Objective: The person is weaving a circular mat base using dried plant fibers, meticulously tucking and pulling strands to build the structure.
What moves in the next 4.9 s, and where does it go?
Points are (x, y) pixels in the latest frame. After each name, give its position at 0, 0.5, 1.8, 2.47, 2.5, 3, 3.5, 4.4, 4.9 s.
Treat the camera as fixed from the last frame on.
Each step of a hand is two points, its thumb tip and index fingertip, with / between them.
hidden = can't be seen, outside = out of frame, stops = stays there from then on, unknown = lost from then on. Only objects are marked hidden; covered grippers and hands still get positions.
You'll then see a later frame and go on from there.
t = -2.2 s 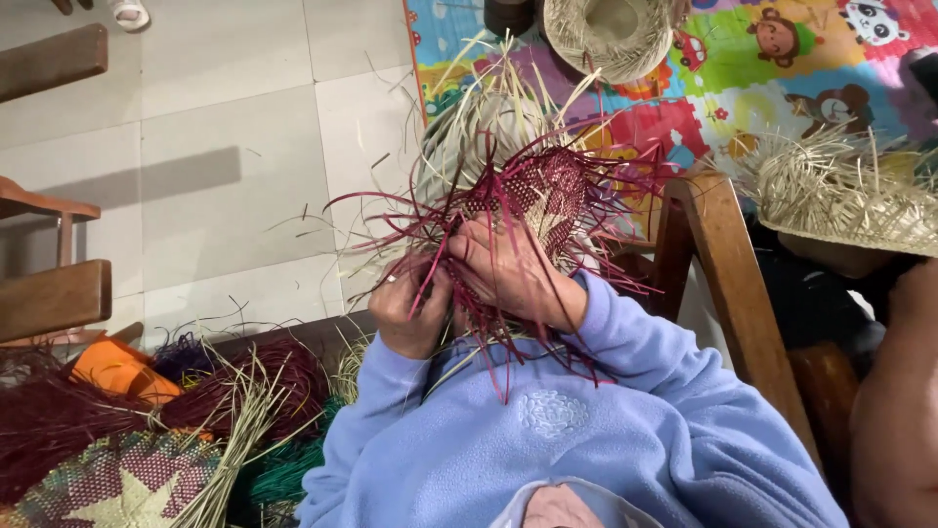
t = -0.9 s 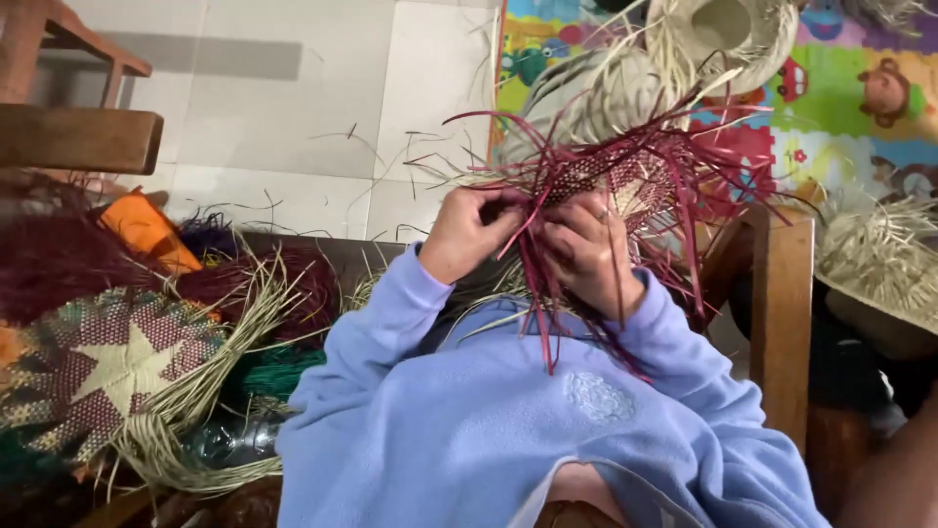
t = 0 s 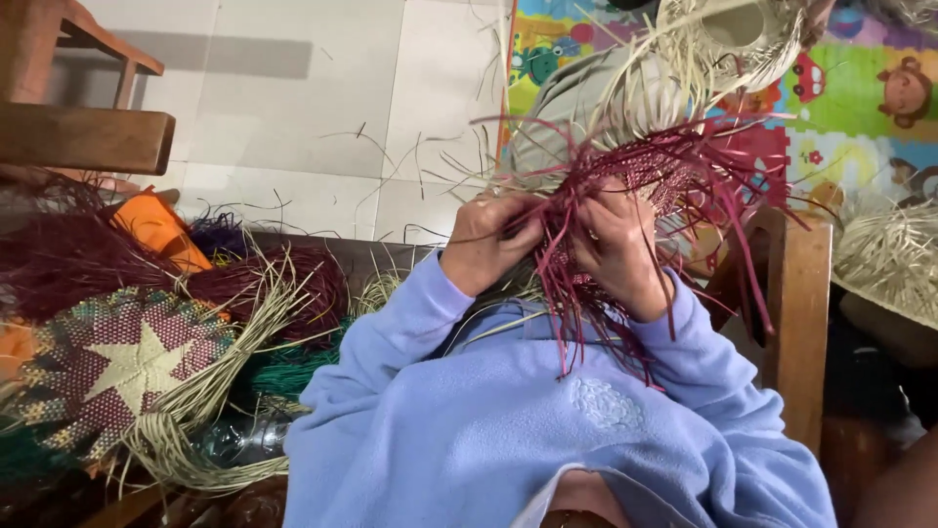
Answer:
maroon woven mat with cream star and loose strands: (636, 197) (632, 199) (628, 195) (631, 193) (632, 194) (626, 198) (625, 200) (624, 200) (619, 217)
left hand: (550, 218)/(541, 213) (541, 209)/(544, 200) (557, 208)/(544, 198) (554, 210)/(552, 199) (557, 208)/(556, 198) (554, 220)/(553, 201) (550, 220)/(544, 204) (553, 215)/(554, 207) (565, 219)/(551, 197)
right hand: (569, 221)/(577, 225) (555, 243)/(568, 237) (568, 215)/(572, 206) (578, 221)/(574, 198) (577, 220)/(565, 199) (573, 224)/(582, 206) (575, 214)/(580, 210) (575, 209)/(571, 212) (510, 348)/(480, 347)

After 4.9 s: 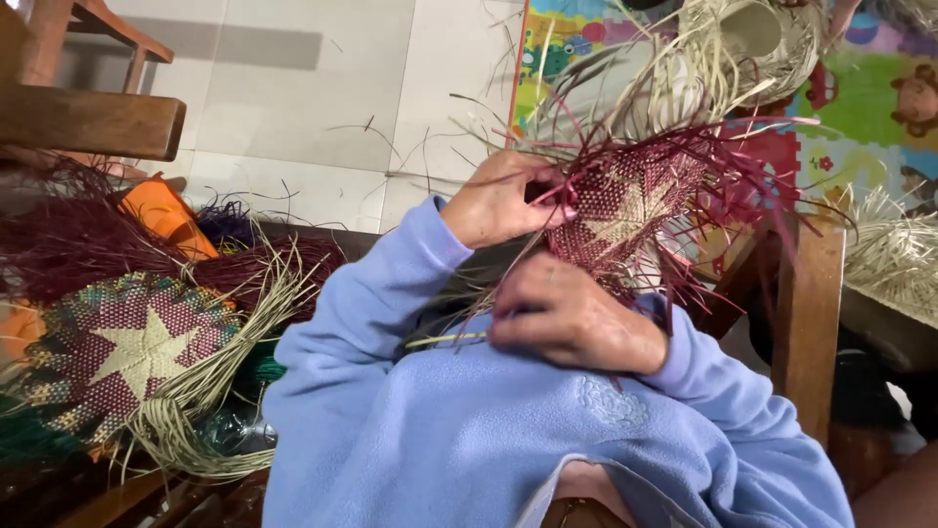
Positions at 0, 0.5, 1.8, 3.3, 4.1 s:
left hand: (575, 215)/(562, 193) (556, 201)/(556, 198) (549, 208)/(547, 204) (556, 194)/(553, 186) (555, 202)/(551, 200)
right hand: (520, 343)/(489, 342) (590, 230)/(596, 228) (592, 233)/(598, 209) (556, 203)/(558, 198) (562, 190)/(563, 179)

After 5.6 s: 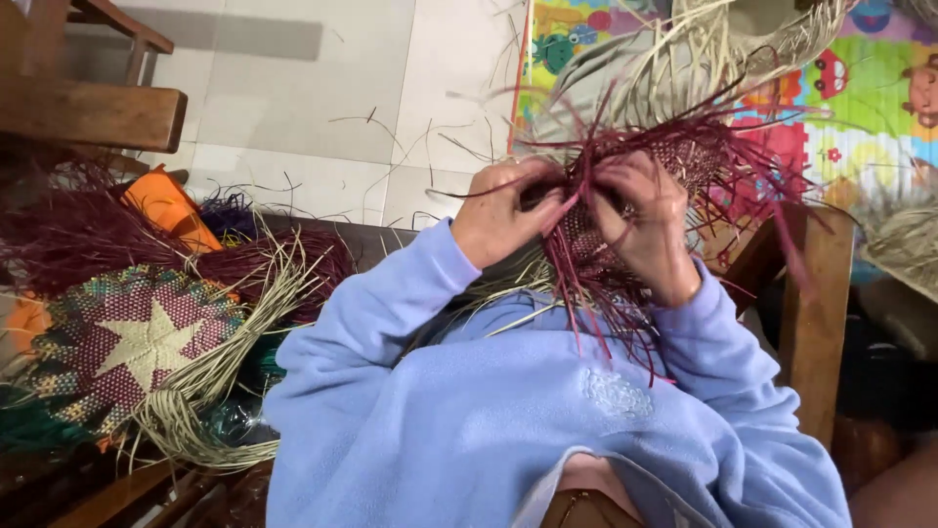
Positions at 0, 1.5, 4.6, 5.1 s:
maroon woven mat with cream star and loose strands: (642, 194) (670, 184) (515, 131) (539, 146)
left hand: (569, 198)/(570, 177) (591, 190)/(589, 177) (397, 90)/(396, 72) (424, 96)/(440, 75)
right hand: (583, 185)/(593, 183) (594, 337)/(579, 318) (780, 329)/(829, 326) (771, 334)/(826, 345)

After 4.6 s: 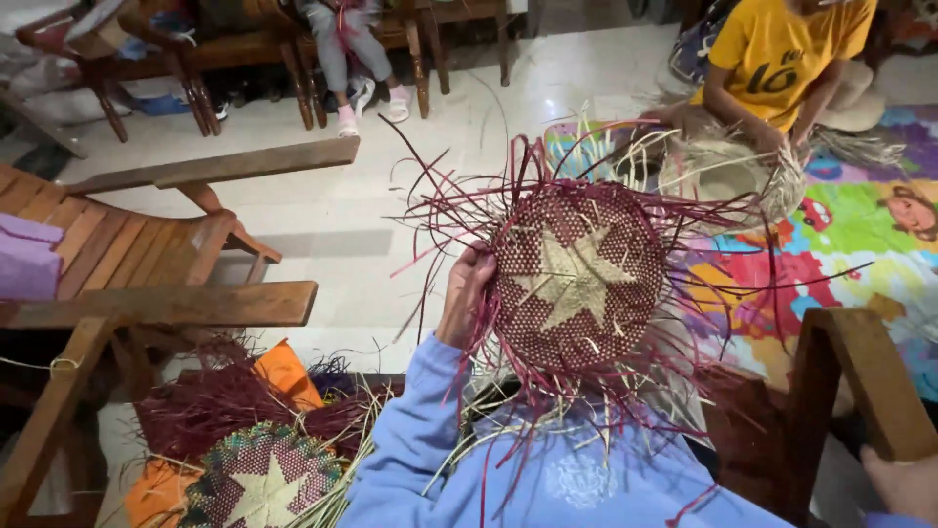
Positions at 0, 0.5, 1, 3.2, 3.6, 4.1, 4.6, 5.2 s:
maroon woven mat with cream star and loose strands: (575, 276) (593, 283) (586, 261) (667, 300) (679, 295) (687, 298) (676, 298) (662, 313)
left hand: (495, 261)/(493, 251) (515, 262)/(521, 250) (507, 251)/(510, 249) (602, 311)/(596, 306) (610, 319)/(603, 309) (605, 332)/(597, 319) (596, 326)/(594, 318) (599, 335)/(599, 336)
right hand: (870, 441)/(919, 430) (865, 449)/(929, 454) (865, 441)/(925, 436) (792, 391)/(800, 362) (617, 332)/(614, 326) (616, 322)/(612, 309) (618, 324)/(626, 323) (553, 376)/(546, 372)

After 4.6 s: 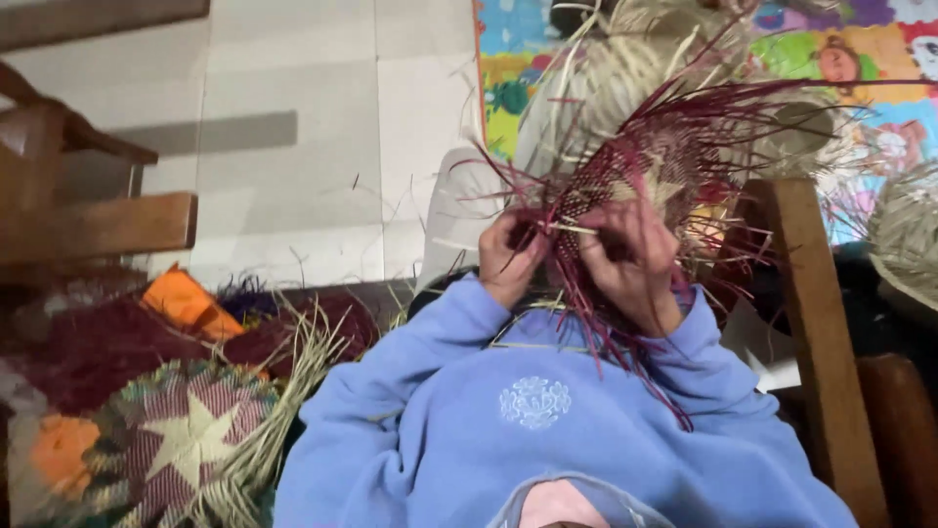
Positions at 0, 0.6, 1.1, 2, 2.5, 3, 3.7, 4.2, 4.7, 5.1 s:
maroon woven mat with cream star and loose strands: (639, 194) (626, 216) (620, 218) (628, 192) (621, 191) (622, 188) (628, 187) stops
left hand: (545, 228)/(543, 219) (551, 245)/(551, 244) (549, 236)/(545, 234) (542, 236)/(546, 225) (541, 233)/(537, 233) (533, 232)/(536, 230) (538, 219)/(543, 220) (536, 229)/(534, 230) (539, 225)/(541, 229) (541, 225)/(545, 223)
right hand: (575, 233)/(585, 231) (502, 301)/(493, 295) (525, 325)/(502, 313) (561, 235)/(549, 233) (544, 223)/(553, 222) (538, 219)/(545, 215) (550, 230)/(558, 235) (558, 216)/(567, 210) (554, 235)/(558, 227) (553, 215)/(549, 217)

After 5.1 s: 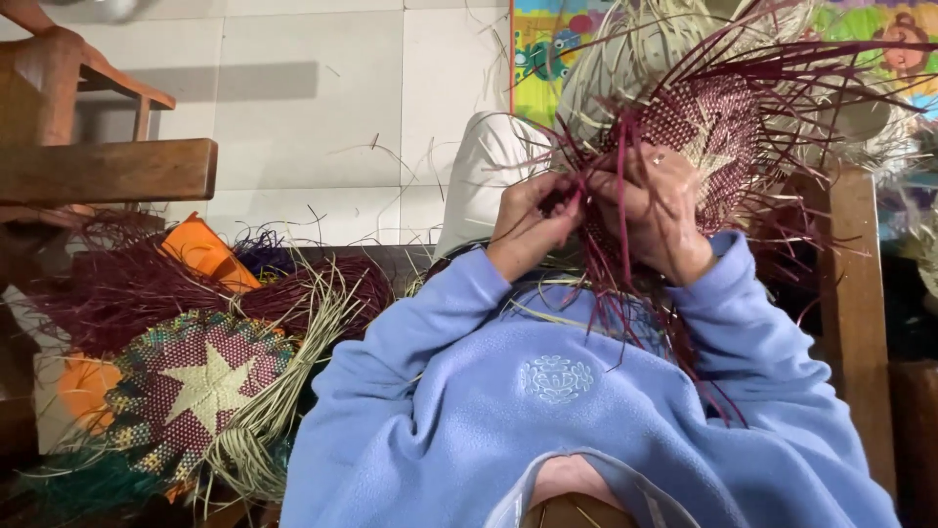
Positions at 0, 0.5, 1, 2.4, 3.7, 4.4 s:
maroon woven mat with cream star and loose strands: (686, 161) (686, 155) (684, 160) (679, 165) (671, 196) (678, 183)
left hand: (578, 196)/(583, 194) (582, 198)/(580, 186) (578, 198)/(580, 195) (589, 188)/(583, 170) (584, 171)/(603, 178) (584, 208)/(588, 194)
right hand: (595, 185)/(591, 187) (605, 200)/(603, 183) (596, 204)/(588, 181) (597, 196)/(593, 186) (528, 278)/(519, 271) (626, 225)/(614, 192)

